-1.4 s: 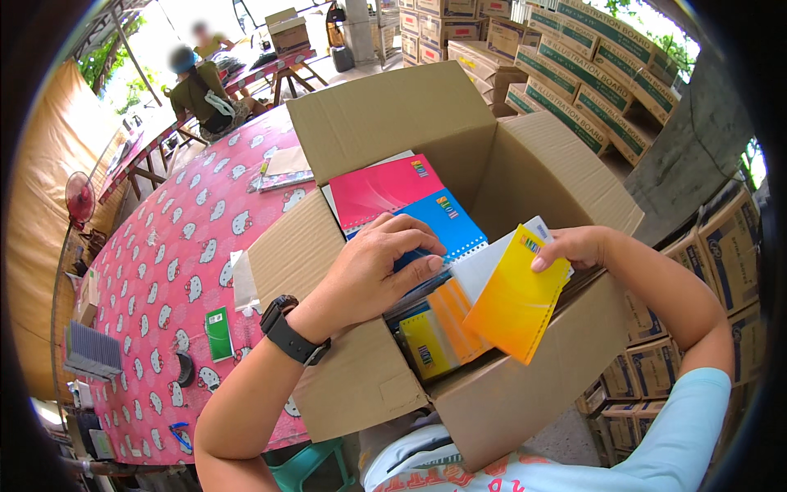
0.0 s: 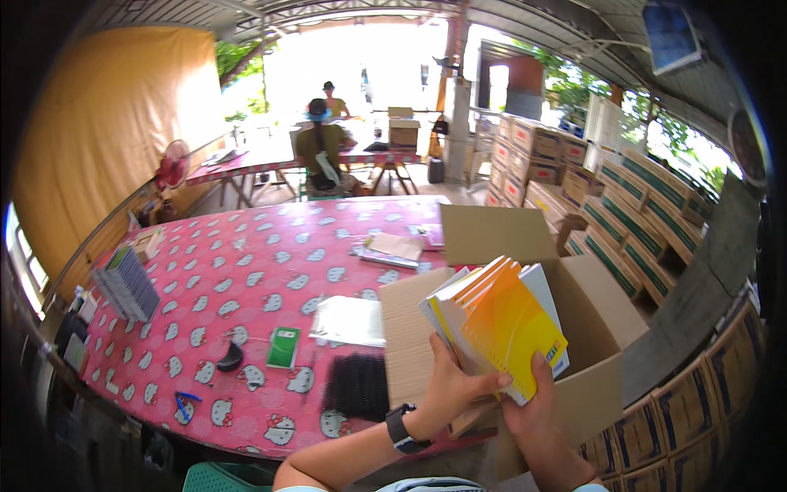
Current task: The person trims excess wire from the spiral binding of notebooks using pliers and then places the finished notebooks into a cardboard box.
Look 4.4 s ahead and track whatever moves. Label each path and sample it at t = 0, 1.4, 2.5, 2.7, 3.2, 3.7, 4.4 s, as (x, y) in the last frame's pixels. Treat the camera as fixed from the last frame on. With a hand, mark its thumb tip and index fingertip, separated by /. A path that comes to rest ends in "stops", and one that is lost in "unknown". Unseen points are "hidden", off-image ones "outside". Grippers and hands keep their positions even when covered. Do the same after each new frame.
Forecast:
bundle of yellow-orange notebooks: (498, 330) (227, 376) (223, 365) (220, 364) (177, 344) (186, 343) (184, 344)
left hand: (508, 378)/(461, 324) (223, 378)/(228, 374) (168, 352)/(177, 346) (180, 354)/(186, 349) (185, 350)/(180, 336) (207, 372)/(181, 338) (190, 355)/(171, 362)
right hand: (542, 353)/(520, 333) (257, 378)/(255, 380) (259, 364)/(253, 366) (240, 361)/(243, 358) (200, 364)/(181, 359) (205, 370)/(205, 329) (185, 346)/(193, 334)

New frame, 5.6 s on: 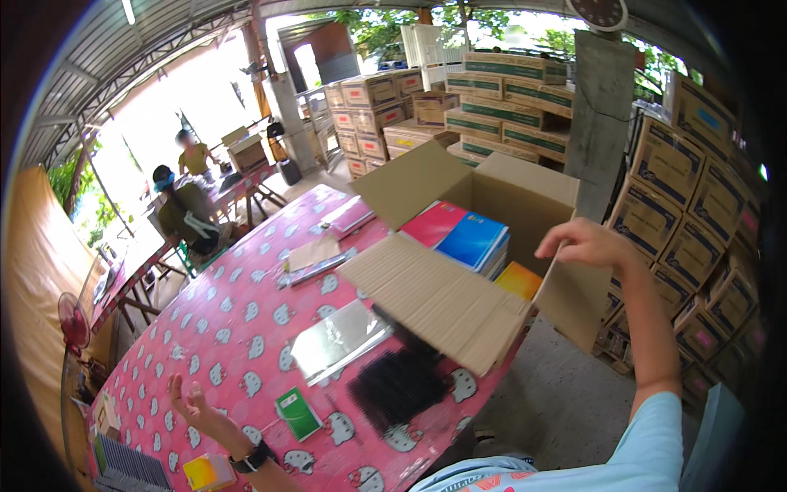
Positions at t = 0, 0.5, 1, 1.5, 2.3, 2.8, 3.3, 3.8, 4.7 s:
bundle of yellow-orange notebooks: (519, 282) (519, 282) (512, 278) (510, 276) (525, 244) (547, 175) (250, 462) outside outside
left hand: (189, 388)/(173, 381) (461, 361)/(435, 354) (407, 365)/(390, 350) (389, 378)/(372, 363) (379, 394)/(350, 377) (484, 376)/(388, 334) (267, 449)/(269, 417) outside/(248, 488) outside
right hand: (557, 268)/(541, 261) (513, 282)/(502, 297) (522, 292)/(503, 300) (520, 286)/(503, 301) (528, 251)/(508, 254) (575, 165)/(525, 126) (300, 433)/(273, 377) (242, 478)/(242, 461) (211, 447)/(204, 442)

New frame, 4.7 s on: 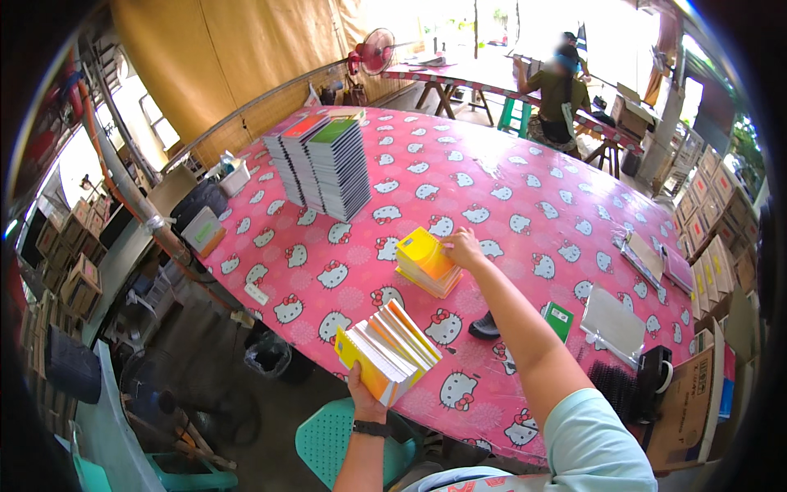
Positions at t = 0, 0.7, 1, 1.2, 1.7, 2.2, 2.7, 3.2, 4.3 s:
bundle of yellow-orange notebooks: (386, 352) (445, 350) (465, 358) (471, 365) (506, 395) (525, 392) (496, 388) (498, 387) (421, 237)
left hand: (352, 361)/(368, 344) (415, 342)/(434, 333) (435, 344)/(452, 339) (435, 347)/(445, 340) (485, 417)/(516, 396) (503, 411)/(519, 360) (486, 421)/(473, 356) (485, 419)/(508, 357) (411, 221)/(407, 226)
right hand: (443, 251)/(441, 240) (451, 356)/(471, 334) (479, 364)/(493, 344) (500, 372)/(503, 353) (498, 380)/(493, 359) (546, 399)/(544, 376) (490, 417)/(523, 357) (473, 416)/(503, 361) (439, 246)/(441, 259)

